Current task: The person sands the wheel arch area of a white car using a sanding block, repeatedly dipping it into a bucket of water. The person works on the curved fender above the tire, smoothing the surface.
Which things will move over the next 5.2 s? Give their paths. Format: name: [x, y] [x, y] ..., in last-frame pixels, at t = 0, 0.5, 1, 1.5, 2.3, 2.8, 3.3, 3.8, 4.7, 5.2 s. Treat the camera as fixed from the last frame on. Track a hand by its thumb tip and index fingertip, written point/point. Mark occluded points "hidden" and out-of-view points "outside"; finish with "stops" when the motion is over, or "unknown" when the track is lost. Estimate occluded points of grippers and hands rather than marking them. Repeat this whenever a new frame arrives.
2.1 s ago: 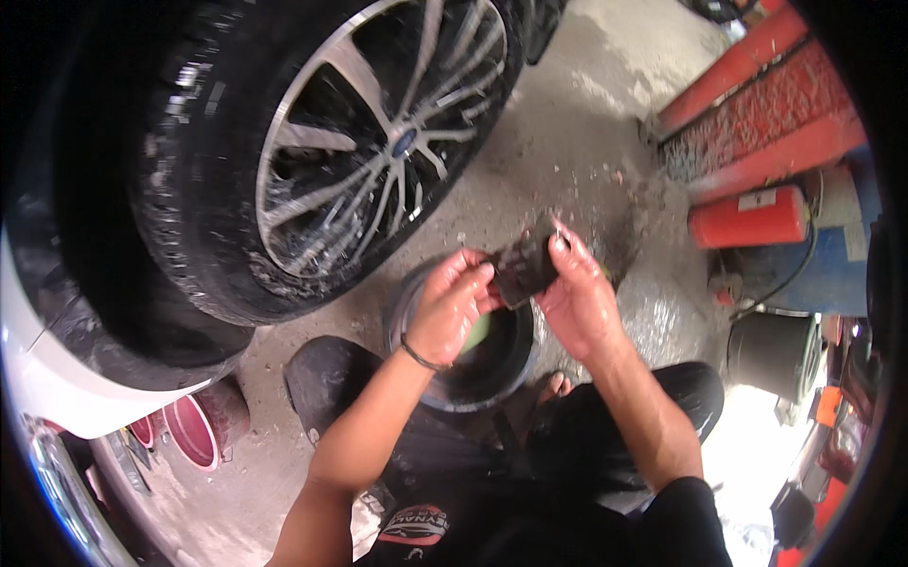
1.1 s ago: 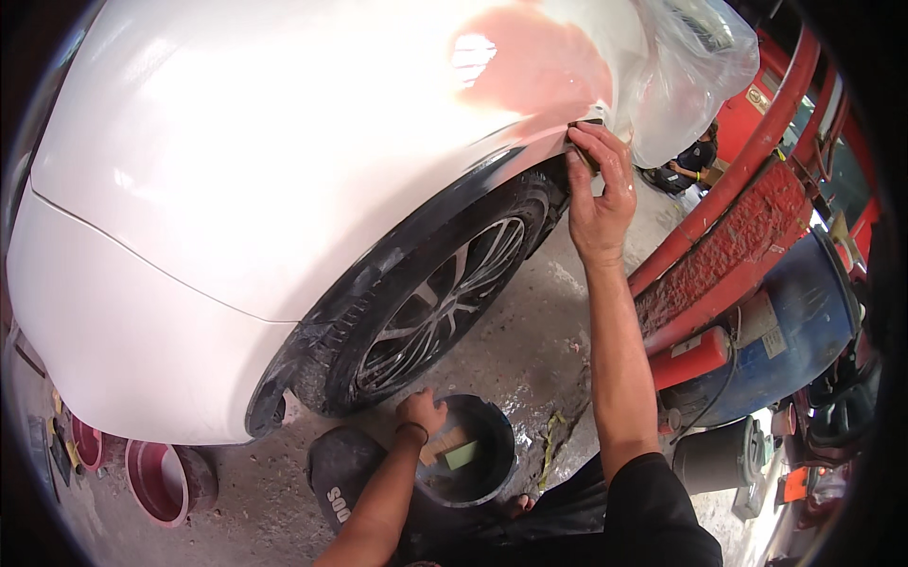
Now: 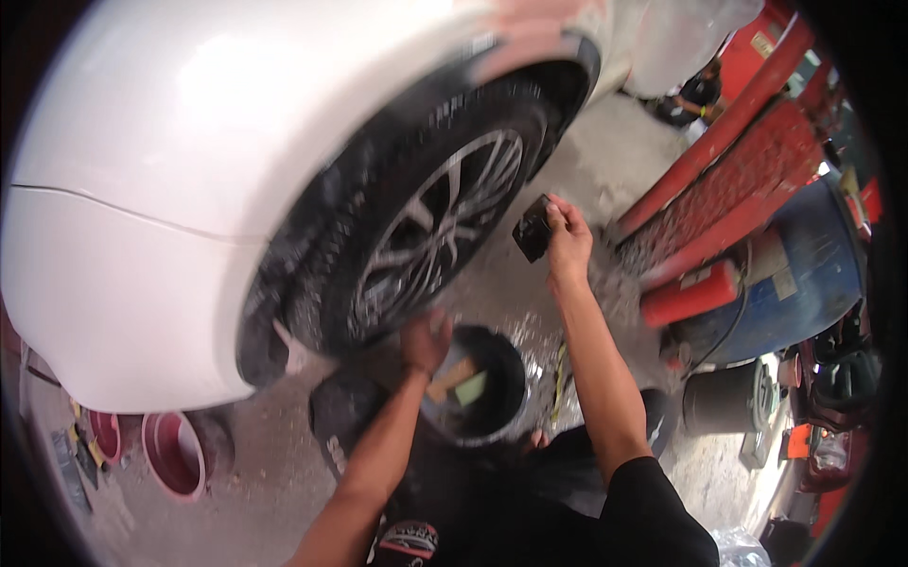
black folded sandpaper sheet: [533, 230] [427, 306] [436, 292] [455, 305] [456, 313] [465, 301] [536, 85] [508, 81] [557, 43] [556, 41]
wooden sanding block: [451, 378] [451, 378] [458, 372] [492, 333] [468, 316] [467, 313] [534, 104] [505, 100] [553, 61] [555, 58]
left hand: [450, 321]/[441, 310] [419, 305]/[421, 290] [417, 285]/[433, 271] [441, 287]/[454, 285] [437, 290]/[465, 280] [455, 296]/[459, 285] [455, 339]/[439, 331] [443, 340]/[428, 333] stops
right hand: [554, 203]/[549, 195] [460, 361]/[456, 350] [458, 367]/[452, 357] [501, 306]/[474, 308] [463, 316]/[477, 297] [464, 314]/[469, 304] [502, 114]/[544, 86] [490, 100]/[524, 76] [534, 60]/[564, 42] [540, 61]/[561, 50]

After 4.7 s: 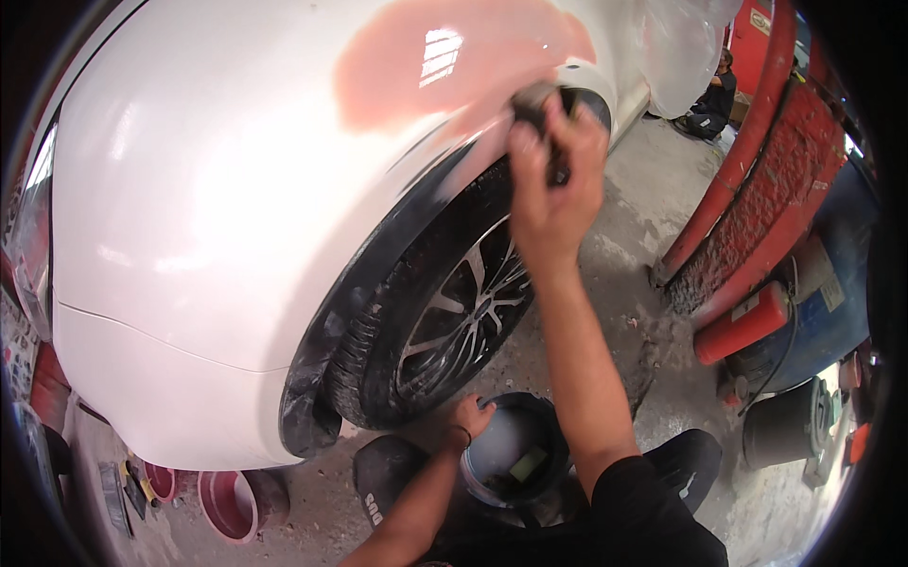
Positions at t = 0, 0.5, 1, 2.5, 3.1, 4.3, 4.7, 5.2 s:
black folded sandpaper sheet: [536, 111] [535, 109] [531, 120] [530, 95] [463, 185] [524, 135] [605, 109] [597, 111]
wooden sanding block: [539, 130] [540, 127] [538, 136] [539, 114] [469, 201] hidden hidden hidden
right hand: [517, 137]/[544, 108] [523, 137]/[544, 117] [520, 142]/[542, 115] [492, 143]/[527, 109] [458, 204]/[494, 165] [496, 162]/[531, 134] [584, 105]/[597, 107] [587, 105]/[597, 109]

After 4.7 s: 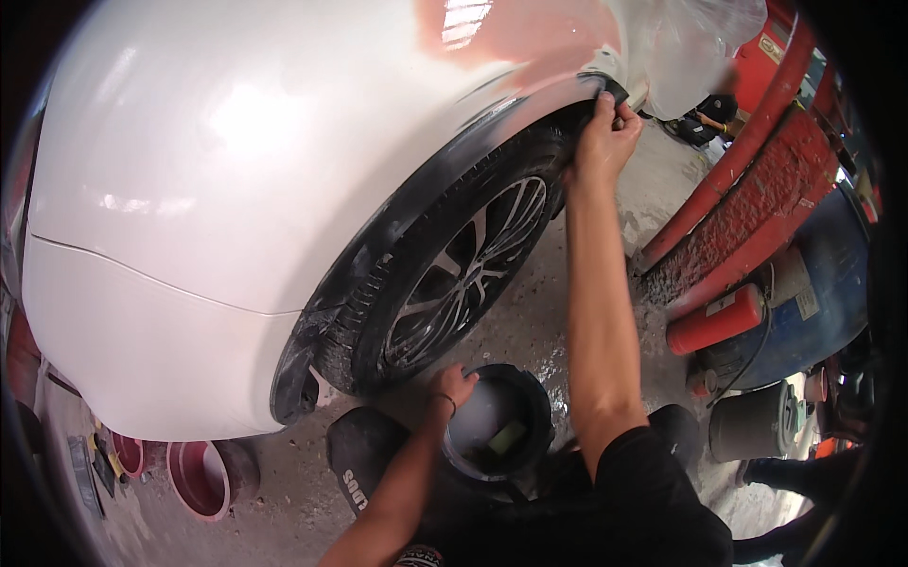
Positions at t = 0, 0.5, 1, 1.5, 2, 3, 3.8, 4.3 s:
black folded sandpaper sheet: [613, 96] [605, 97] [586, 91] [575, 93] [621, 67] [596, 81] [618, 59] [578, 98]
wooden sanding block: hidden hidden hidden [576, 111] [575, 121] hidden [567, 117] [529, 156]
right hand: [595, 90]/[604, 94] [597, 90]/[604, 95] [571, 101]/[587, 99] [566, 100]/[578, 98] [603, 74]/[610, 77] [589, 81]/[598, 89] [604, 64]/[607, 73] [562, 92]/[577, 97]

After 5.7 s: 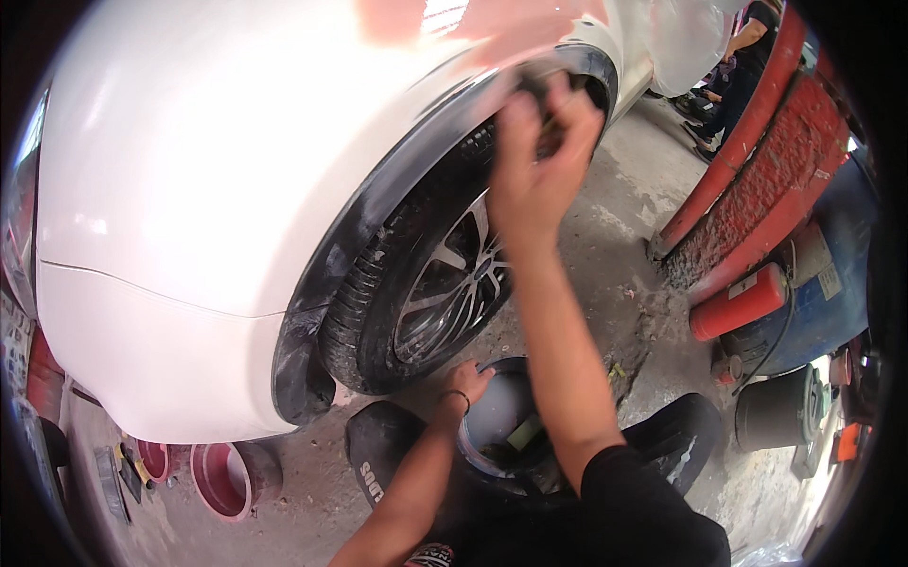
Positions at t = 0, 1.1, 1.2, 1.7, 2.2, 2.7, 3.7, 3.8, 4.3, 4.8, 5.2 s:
black folded sandpaper sheet: [539, 88] [446, 167] [508, 84] [592, 30] [590, 40] [549, 75] [614, 121] [557, 251] [577, 176] [600, 55] [617, 47]
wooden sanding block: hidden [451, 185] [510, 103] [552, 105] hidden hidden [602, 165] [566, 283] [574, 218] [578, 120] [586, 109]
left hand: [489, 369]/[475, 363] [489, 369]/[474, 362] [487, 371]/[472, 365] [490, 370]/[476, 363] [493, 370]/[474, 361] [486, 374]/[468, 366] [503, 369]/[487, 357] [497, 367]/[483, 356] [497, 354]/[489, 351] [493, 349]/[488, 357] [494, 352]/[487, 359]
right hand: [508, 104]/[542, 88] [435, 176]/[470, 138] [477, 119]/[516, 85] [579, 24]/[592, 32] [578, 45]/[591, 47] [536, 90]/[557, 83] [607, 123]/[615, 126] [562, 256]/[560, 245] [514, 412]/[521, 403] [593, 52]/[616, 54] [602, 44]/[611, 55]

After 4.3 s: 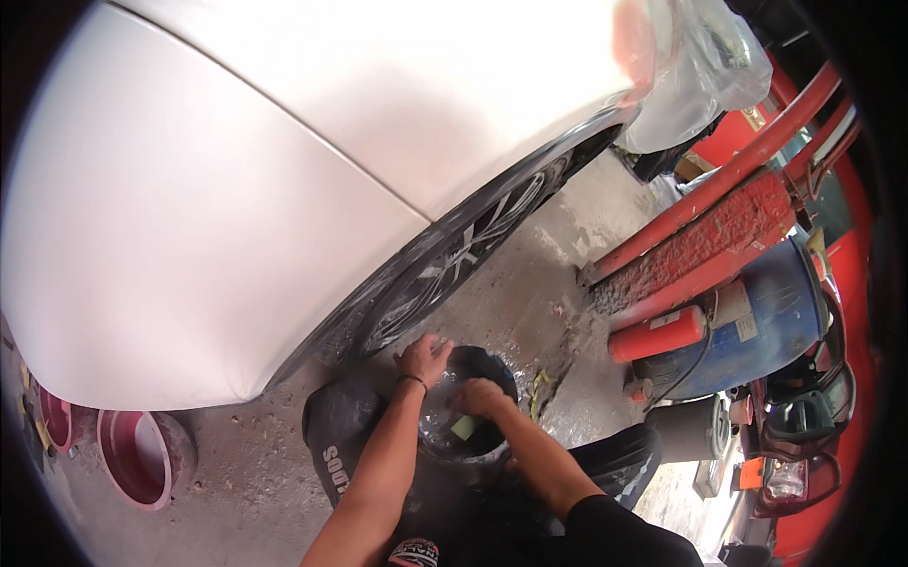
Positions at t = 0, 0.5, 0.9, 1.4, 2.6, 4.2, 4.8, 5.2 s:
black folded sandpaper sheet: [587, 197] [649, 121] [660, 119] hidden [453, 292] [456, 295] [457, 292] [465, 294]
wooden sanding block: [572, 229] [611, 157] [617, 151] hidden hidden hidden hidden hidden
green sponge block: [464, 427] [464, 427] [464, 427] [464, 427] [464, 427] [477, 391] [449, 380] [449, 380]
gray sandpaper sheet with yellow backing: hidden hidden hidden hidden [443, 414] [439, 389] [442, 388] [459, 385]
left hand: [449, 342]/[437, 339] [443, 338]/[432, 345] [442, 341]/[430, 347] [433, 329]/[421, 329] [462, 298]/[451, 292] [466, 305]/[451, 294] [465, 300]/[454, 296] [473, 305]/[460, 295]
right hand: [454, 402]/[458, 395] [652, 119]/[656, 123] [654, 114]/[649, 121] [609, 158]/[609, 155] [452, 414]/[443, 403] [451, 370]/[444, 368] [460, 387]/[453, 378] [452, 426]/[451, 420]

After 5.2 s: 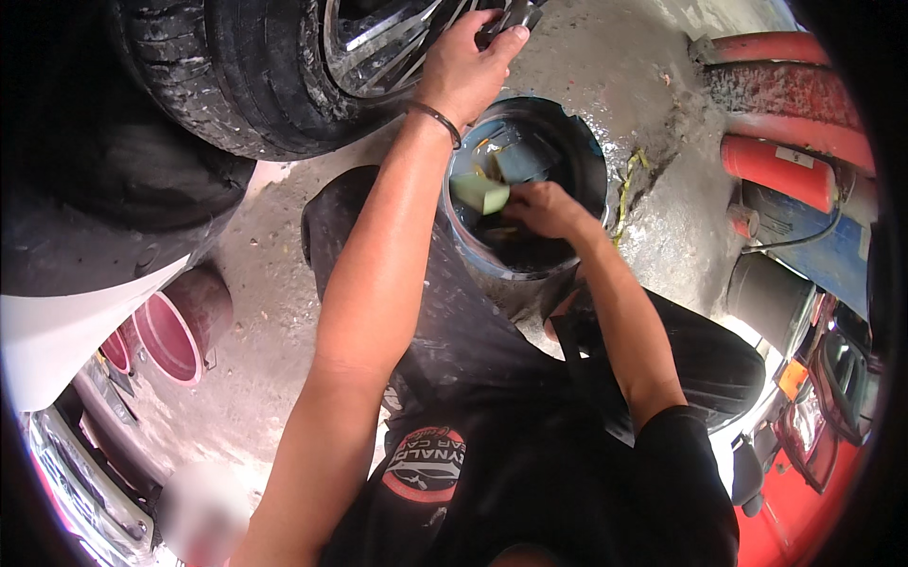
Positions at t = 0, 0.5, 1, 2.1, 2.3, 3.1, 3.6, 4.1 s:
black folded sandpaper sheet: [514, 20] [512, 20] [487, 19] [522, 24] [517, 24] [498, 32] [537, 32] [530, 29]
gray sandpaper sheet with yellow backing: [522, 156] [520, 168] hidden [487, 141] [487, 141] [487, 141] hidden hidden
dark and yellow sandpaper scraps: [502, 231] [502, 231] [502, 231] [502, 231] [502, 231] [517, 189] [525, 167] [509, 223]
left hand: [527, 35]/[507, 23] [518, 32]/[502, 29] [499, 42]/[479, 30] [533, 40]/[512, 23] [528, 40]/[504, 22] [510, 50]/[482, 30] [545, 50]/[523, 32] [538, 45]/[518, 26]
right hand: [510, 213]/[510, 203] [547, 165]/[550, 160] [504, 189]/[500, 181] [546, 173]/[544, 157] [554, 173]/[544, 164] [477, 198]/[470, 189] [538, 156]/[528, 142] [537, 183]/[526, 169]

